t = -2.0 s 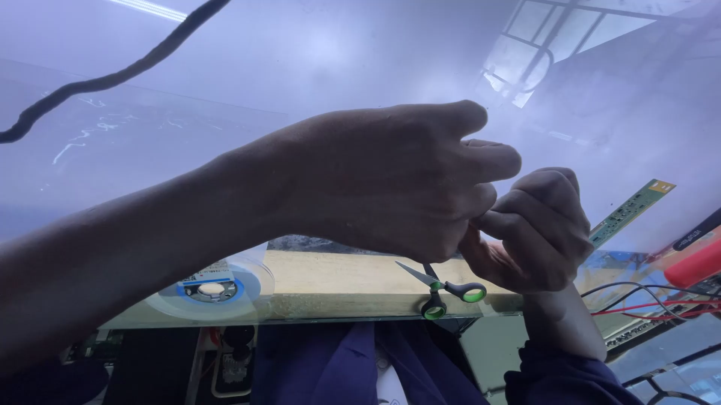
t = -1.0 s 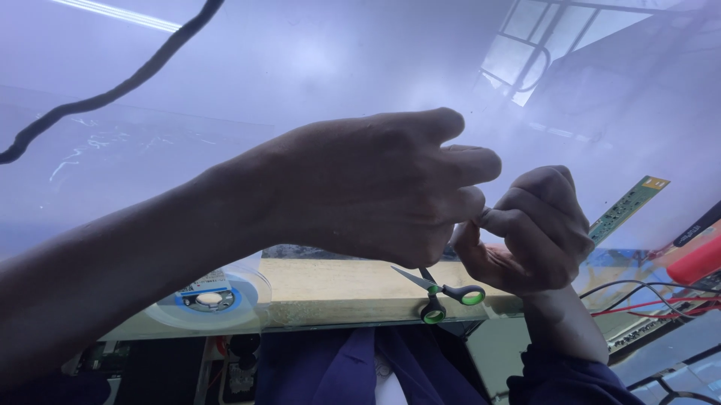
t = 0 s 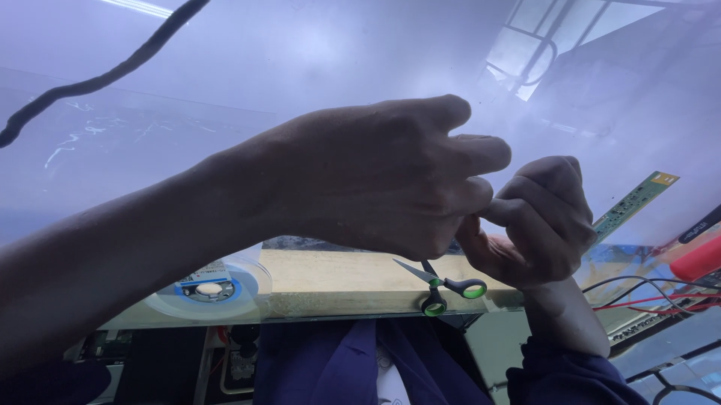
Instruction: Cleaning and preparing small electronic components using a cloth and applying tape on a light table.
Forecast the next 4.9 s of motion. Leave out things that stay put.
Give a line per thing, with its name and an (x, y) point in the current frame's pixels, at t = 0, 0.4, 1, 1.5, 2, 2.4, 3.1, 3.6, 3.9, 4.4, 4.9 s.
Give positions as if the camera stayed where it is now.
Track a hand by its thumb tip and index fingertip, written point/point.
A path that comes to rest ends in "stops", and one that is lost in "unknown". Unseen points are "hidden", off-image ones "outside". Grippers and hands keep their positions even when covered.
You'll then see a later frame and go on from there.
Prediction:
small green flexible circuit film: hidden hidden hidden hidden (485, 170) (487, 169) (488, 169) (479, 187) (469, 189) stops
small white cotton wad: hidden hidden hidden hidden hidden (492, 172) (512, 177) (717, 269) outside outside outside
left hand: (448, 173)/(383, 218) (439, 174)/(377, 219) (462, 180)/(401, 204) (450, 177)/(383, 214) (460, 172)/(382, 225) (456, 176)/(385, 216) (460, 170)/(393, 214) (462, 222)/(438, 197) (439, 224)/(441, 211) (446, 227)/(444, 213) (438, 227)/(438, 216)
right hand: (474, 193)/(495, 222) (494, 186)/(497, 215) (487, 177)/(499, 212) (498, 182)/(502, 213) (506, 175)/(511, 200) (487, 167)/(506, 197) (521, 173)/(523, 199) outside outside outside outside

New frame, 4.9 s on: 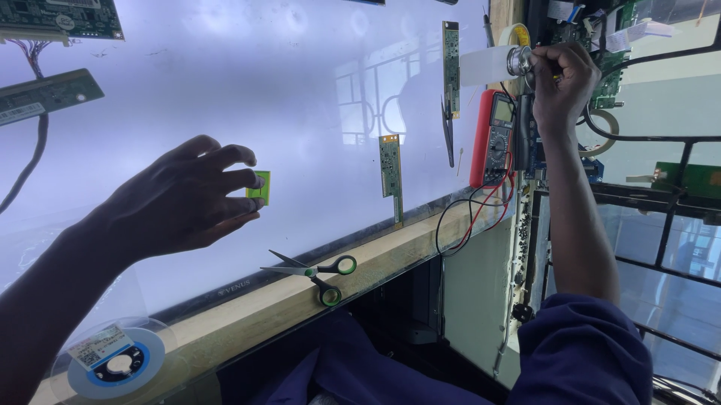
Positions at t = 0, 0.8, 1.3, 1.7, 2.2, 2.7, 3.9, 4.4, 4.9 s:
small green flexible circuit film: (259, 188) (261, 187) (257, 185) (224, 193) hidden hidden hidden (255, 175) (220, 127)
small white cotton wad: (530, 55) (530, 55) (417, 135) (263, 198) hidden hidden hidden hidden (300, 166)
left hand: (254, 213)/(255, 209) (256, 211)/(258, 207) (258, 200)/(244, 205) (213, 159)/(194, 195) (249, 182)/(215, 233) (253, 181)/(219, 231) (251, 184)/(215, 235) (247, 182)/(215, 231) (221, 131)/(196, 174)
right hand: (535, 53)/(534, 54) (533, 56)/(533, 58) (423, 129)/(425, 135) (261, 194)/(276, 204) (268, 208)/(293, 210) (271, 211)/(297, 212) (276, 199)/(289, 200) (279, 201)/(294, 209) (297, 168)/(310, 167)

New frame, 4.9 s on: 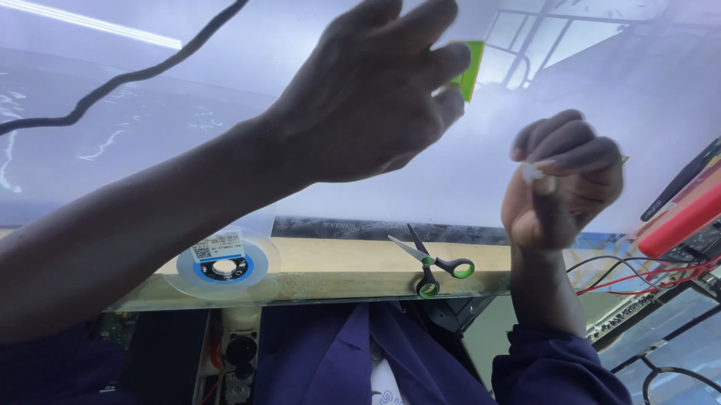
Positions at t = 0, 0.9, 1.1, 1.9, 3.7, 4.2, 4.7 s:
small green flexible circuit film: (470, 70) (448, 26) (450, 37) (458, 65) hidden hidden hidden
small white cotton wad: (532, 172) (373, 289) (376, 242) (478, 154) hidden hidden hidden
left hand: (463, 73)/(399, 119) (452, 59)/(391, 80) (452, 61)/(388, 85) (458, 139)/(400, 152) (415, 121)/(378, 144) (419, 121)/(374, 154) (421, 113)/(376, 152)
right hand: (531, 175)/(541, 179) (374, 276)/(380, 277) (390, 232)/(393, 232) (483, 144)/(489, 149) (442, 162)/(448, 170) (439, 170)/(452, 180) (432, 167)/(460, 189)

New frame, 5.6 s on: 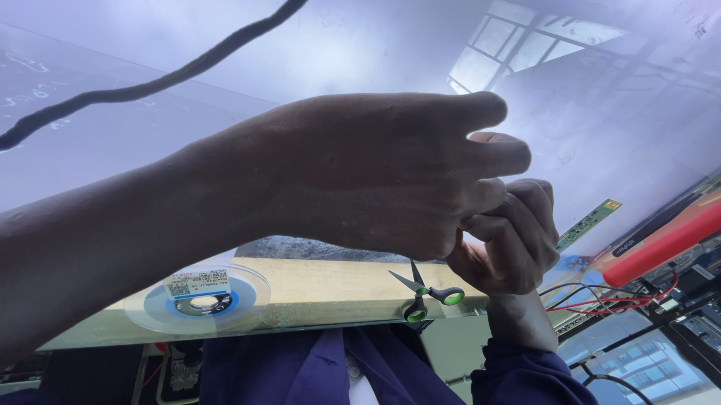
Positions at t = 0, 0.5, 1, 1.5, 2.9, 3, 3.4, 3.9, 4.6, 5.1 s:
small white cotton wad: hidden hidden hidden hidden hidden hidden hidden (487, 200) (485, 187) (487, 185)
left hand: (451, 168)/(374, 230) (449, 179)/(370, 218) (447, 173)/(368, 224) (445, 164)/(364, 226) (430, 174)/(360, 214) (431, 178)/(358, 212) (437, 170)/(353, 217) (441, 165)/(360, 215) (446, 165)/(361, 217) (445, 174)/(377, 203)
right hand: (455, 201)/(471, 226) (464, 203)/(475, 224) (476, 204)/(480, 230) (473, 196)/(481, 222) (482, 190)/(484, 219) (482, 199)/(489, 221) (486, 194)/(488, 215) (489, 193)/(490, 216) (490, 182)/(491, 207) (498, 182)/(498, 200)

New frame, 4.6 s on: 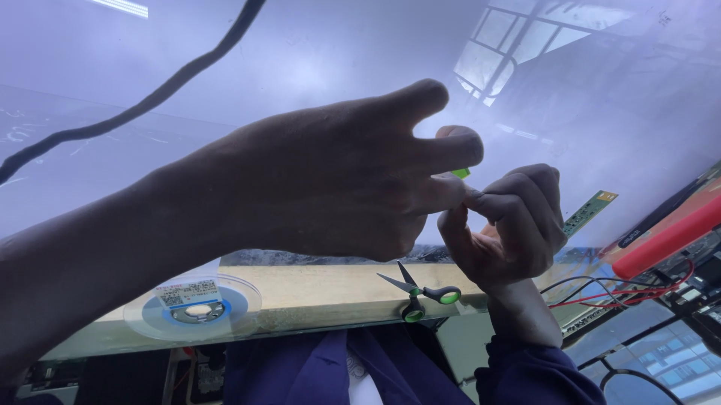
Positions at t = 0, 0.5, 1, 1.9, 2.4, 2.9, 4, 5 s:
small green flexible circuit film: (461, 173) (462, 176) (464, 174) (460, 174) (464, 187) (446, 187) (461, 180) (462, 171)
small white cotton wad: (464, 189) (465, 187) (476, 190) (475, 186) (712, 238) outside (477, 183) (458, 205)
left hand: (417, 172)/(338, 226) (416, 180)/(354, 211) (418, 182)/(358, 211) (418, 177)/(359, 208) (417, 206)/(456, 185) (392, 215)/(431, 196) (417, 174)/(340, 211) (411, 172)/(350, 221)
right hand: (468, 184)/(471, 209) (475, 184)/(476, 201) (477, 181)/(478, 202) (479, 179)/(484, 207) outside/(718, 255) outside (486, 178)/(485, 199) (468, 193)/(474, 216)

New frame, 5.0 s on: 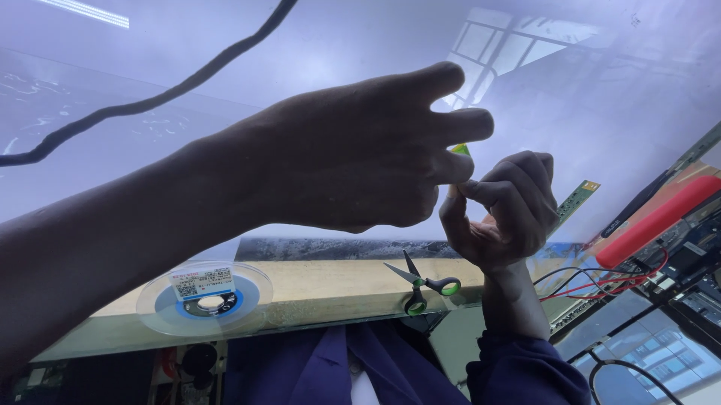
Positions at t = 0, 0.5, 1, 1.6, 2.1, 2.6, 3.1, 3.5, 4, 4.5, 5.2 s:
small white cotton wad: (454, 188) hidden hidden hidden hidden (439, 193) (434, 198) (440, 187) (449, 185) (458, 175) (462, 175)
left hand: (413, 154)/(359, 200) (447, 122)/(404, 165) (423, 173)/(352, 204) (434, 171)/(351, 200) (423, 173)/(348, 202) (420, 178)/(350, 204) (422, 169)/(353, 206) (415, 157)/(342, 203) (411, 151)/(338, 196) (408, 147)/(340, 202) (426, 144)/(367, 184)
right hand: (463, 176)/(468, 197) (446, 184)/(453, 203) (443, 189)/(450, 205) (439, 186)/(447, 206) (448, 185)/(452, 201) (445, 190)/(447, 206) (443, 192)/(446, 210) (452, 181)/(453, 201) (459, 178)/(460, 193) (467, 175)/(466, 193) (471, 169)/(470, 186)

